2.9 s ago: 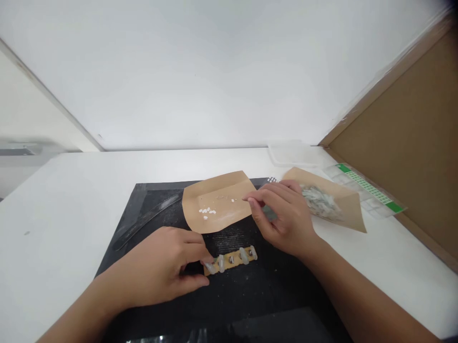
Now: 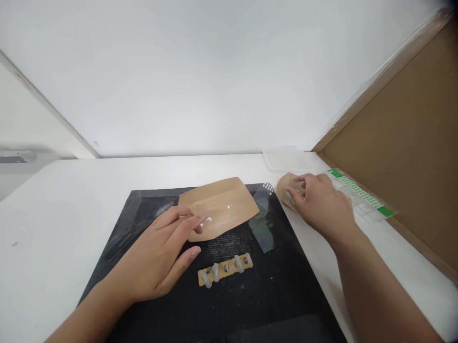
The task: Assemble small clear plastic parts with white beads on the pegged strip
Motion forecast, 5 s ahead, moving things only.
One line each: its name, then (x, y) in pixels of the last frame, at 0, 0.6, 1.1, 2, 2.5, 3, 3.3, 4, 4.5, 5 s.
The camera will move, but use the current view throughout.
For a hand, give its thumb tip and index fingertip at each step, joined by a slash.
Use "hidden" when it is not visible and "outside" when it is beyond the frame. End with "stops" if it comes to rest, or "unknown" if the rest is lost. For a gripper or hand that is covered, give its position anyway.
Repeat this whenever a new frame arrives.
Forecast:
clear plastic nail tip: hidden hidden hidden hidden (287, 192) (290, 189) (272, 192) (235, 226) (216, 249) (208, 242)
left hand: (193, 247)/(207, 220) (195, 243)/(209, 220) (196, 243)/(210, 223) (197, 241)/(210, 222) (196, 240)/(210, 222) (196, 239)/(210, 221) (195, 239)/(211, 223) (200, 245)/(215, 232) (213, 251)/(217, 244) (204, 242)/(208, 237)
right hand: (293, 186)/(298, 183) (294, 201)/(294, 192) (296, 199)/(295, 189) (292, 196)/(292, 196) (290, 193)/(296, 199) (290, 186)/(298, 194) (269, 191)/(274, 198) (236, 219)/(211, 242) (222, 235)/(195, 282) (221, 239)/(205, 238)

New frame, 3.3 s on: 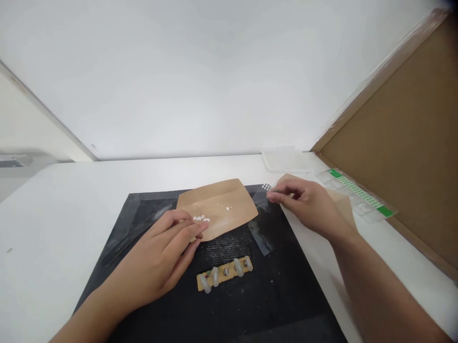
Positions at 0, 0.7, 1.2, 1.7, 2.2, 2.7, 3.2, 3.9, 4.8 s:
clear plastic nail tip: (270, 193) (234, 229) (214, 254) (206, 246) (209, 247) (212, 248) (211, 248) (301, 186) hidden
left hand: (193, 243)/(209, 226) (198, 249)/(213, 236) (211, 255)/(215, 248) (202, 246)/(206, 241) (201, 244)/(207, 250) (203, 249)/(211, 256) (204, 250)/(211, 259) (186, 245)/(213, 228) (176, 257)/(208, 245)
right hand: (268, 192)/(273, 200) (235, 222)/(209, 246) (220, 240)/(193, 288) (219, 243)/(203, 242) (213, 265)/(211, 248) (215, 255)/(217, 251) (214, 258)/(213, 252) (306, 184)/(303, 185) (290, 203)/(296, 197)

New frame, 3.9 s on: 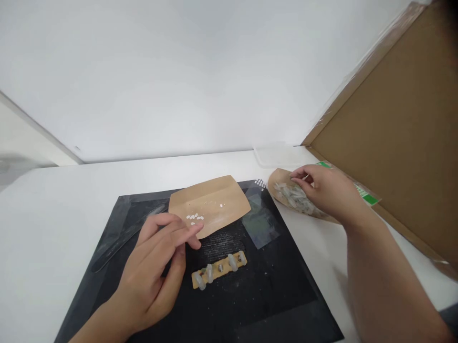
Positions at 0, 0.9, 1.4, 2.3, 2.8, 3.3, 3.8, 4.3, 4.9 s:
clear plastic nail tip: hidden hidden hidden hidden hidden hidden (303, 188) (265, 191) (251, 203)
left hand: (178, 244)/(204, 225) (168, 256)/(199, 242) (167, 254)/(197, 247) (169, 252)/(193, 249) (170, 252)/(194, 248) (171, 253)/(195, 248) (174, 258)/(198, 253) (198, 263)/(206, 249) (200, 243)/(202, 232)
right hand: (296, 177)/(294, 178) (283, 197)/(288, 190) (285, 192)/(287, 192) (304, 185)/(302, 192) (305, 188)/(298, 181) (304, 189)/(300, 188) (305, 182)/(310, 187) (269, 187)/(273, 191) (254, 201)/(257, 204)

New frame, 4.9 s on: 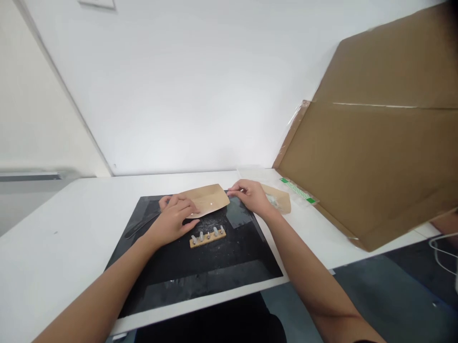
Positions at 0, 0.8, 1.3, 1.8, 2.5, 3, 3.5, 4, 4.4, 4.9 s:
black nail file: (143, 222) (147, 220) (149, 218) (154, 213) (198, 194) (201, 203) (199, 201) stops
clear plastic nail tip: (228, 192) (223, 198) (225, 199) (224, 201) (213, 199) (211, 194) (210, 194) (210, 193) (204, 197) (206, 190)
left hand: (197, 218)/(198, 213) (190, 216)/(191, 209) (140, 224)/(132, 226) (150, 213)/(147, 221) (193, 199)/(197, 198) (202, 201)/(207, 216) (201, 199)/(206, 213) (200, 199)/(206, 200) stops
right hand: (229, 191)/(231, 194) (225, 197)/(226, 199) (227, 197)/(231, 202) (225, 200)/(231, 204) (216, 199)/(219, 204) (215, 193)/(214, 197) (214, 194)/(214, 198) (212, 192)/(215, 197) (208, 193)/(212, 200) (208, 191)/(213, 198)

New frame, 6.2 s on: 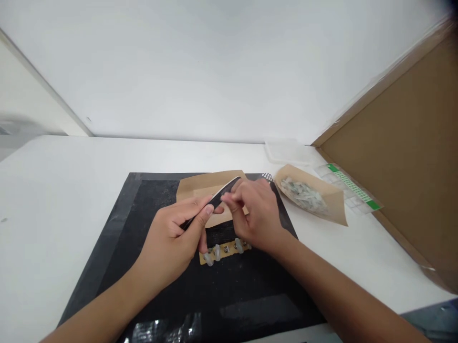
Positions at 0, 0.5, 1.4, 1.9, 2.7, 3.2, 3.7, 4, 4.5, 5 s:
black nail file: (212, 203) (213, 202) (219, 200) (218, 202) (217, 199) (219, 202) (220, 199) (222, 203) (216, 201) (215, 200)
clear plastic nail tip: (223, 197) (223, 197) (244, 188) (244, 187) (229, 199) (228, 206) (234, 204) (234, 198) (221, 202) (222, 198)
left hand: (215, 207)/(224, 203) (217, 207)/(225, 204) (217, 207)/(225, 198) (218, 209)/(225, 203) (216, 211)/(225, 189) (213, 209)/(221, 196) (211, 209)/(226, 199) (217, 213)/(233, 201) (213, 211)/(226, 203) (209, 213)/(223, 204)
right hand: (230, 189)/(240, 205) (229, 188)/(241, 204) (245, 188)/(248, 195) (246, 187)/(250, 197) (237, 204)/(235, 207) (235, 212)/(236, 211) (237, 203)/(241, 211) (239, 198)/(239, 205) (227, 199)/(229, 208) (228, 194)/(232, 206)

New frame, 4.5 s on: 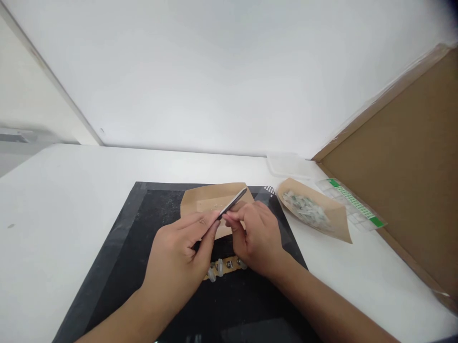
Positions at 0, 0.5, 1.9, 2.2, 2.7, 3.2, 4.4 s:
clear plastic nail tip: (225, 215) (227, 211) (236, 205) (235, 203) (223, 217) (224, 217) (226, 211)
right hand: (231, 212)/(233, 222) (232, 207)/(236, 220) (241, 206)/(247, 217) (238, 201)/(241, 212) (229, 209)/(237, 222) (230, 209)/(238, 222) (231, 205)/(237, 218)

